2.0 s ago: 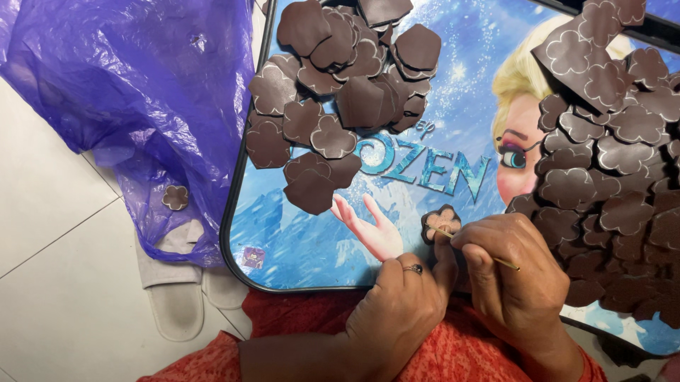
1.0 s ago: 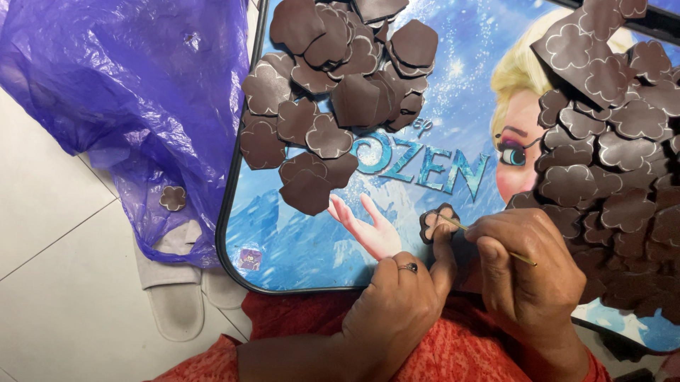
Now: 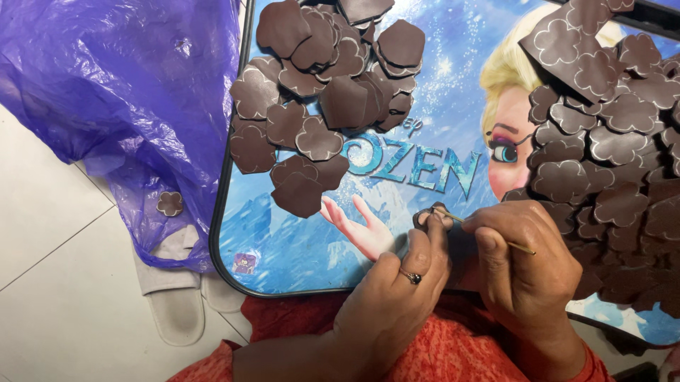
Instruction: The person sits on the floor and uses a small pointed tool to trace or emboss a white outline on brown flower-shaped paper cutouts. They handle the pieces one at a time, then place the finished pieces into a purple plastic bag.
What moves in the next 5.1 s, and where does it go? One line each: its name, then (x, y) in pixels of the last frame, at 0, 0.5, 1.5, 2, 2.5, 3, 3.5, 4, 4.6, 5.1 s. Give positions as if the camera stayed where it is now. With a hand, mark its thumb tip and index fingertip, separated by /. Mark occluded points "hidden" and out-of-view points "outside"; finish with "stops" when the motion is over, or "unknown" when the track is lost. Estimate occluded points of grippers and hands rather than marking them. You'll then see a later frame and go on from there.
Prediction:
thin gold tracing pen: (490, 233) (495, 238) (495, 254) (499, 259) (483, 270) (472, 269) (483, 270) (513, 261) hidden hidden
tan flower-shaped template: (435, 220) (436, 220) (440, 224) (443, 226) (442, 227) (441, 226) (443, 227) (447, 227) (438, 205) (422, 202)
brown cutout piece: (431, 221) (433, 221) (437, 223) (440, 226) (439, 226) (438, 225) (440, 226) (445, 225) (453, 231) (456, 247)
left hand: (428, 270)/(436, 226) (432, 271)/(429, 236) (425, 267)/(436, 224) (419, 260)/(444, 224) (431, 248)/(444, 225) (425, 249)/(448, 223) (426, 246)/(450, 223) (427, 253)/(451, 231) (430, 221)/(434, 186) (412, 215)/(409, 198)
right hand: (480, 223)/(480, 224) (486, 228)/(488, 229) (486, 242)/(486, 245) (489, 247)/(492, 248) (474, 259)/(475, 262) (457, 261)/(461, 258) (475, 261)/(477, 263) (515, 252)/(509, 256) (461, 251)/(480, 217) (460, 251)/(477, 239)

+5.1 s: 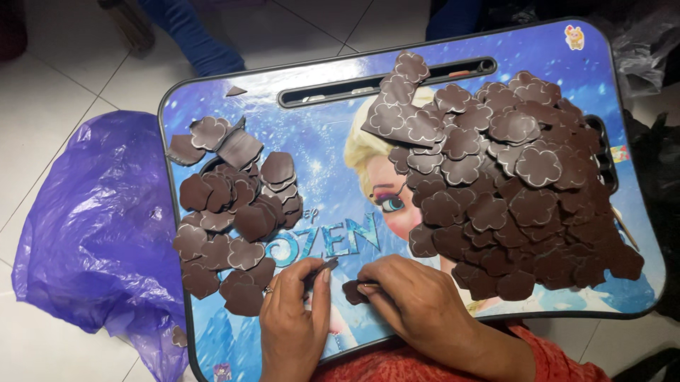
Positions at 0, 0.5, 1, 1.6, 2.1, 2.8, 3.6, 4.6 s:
thin gold tracing pen: hidden hidden hidden (377, 300) (370, 293) (378, 290) hidden (352, 258)
tan flower-shaped template: (328, 263) (335, 267) (346, 271) (351, 278) (354, 273) (361, 271) (340, 270) (327, 267)
brown cutout piece: (356, 292) (440, 238) (567, 203) hidden hidden hidden hidden hidden
brown cutout piece: (277, 167) (277, 167) (277, 167) (277, 167) (277, 167) (307, 179) (350, 266) (343, 267)
left hand: (326, 276)/(314, 266) (331, 274)/(320, 258) (338, 276)/(336, 259) (337, 286)/(329, 277) (231, 191)/(222, 181) (319, 204)/(286, 149) (342, 293)/(319, 267) (334, 288)/(312, 269)
right hand: (364, 293)/(367, 279) (468, 245)/(472, 233) (565, 213)/(587, 203) (383, 288)/(362, 266) (374, 290)/(356, 263) (380, 284)/(365, 261) (360, 268)/(356, 252) (338, 264)/(333, 248)

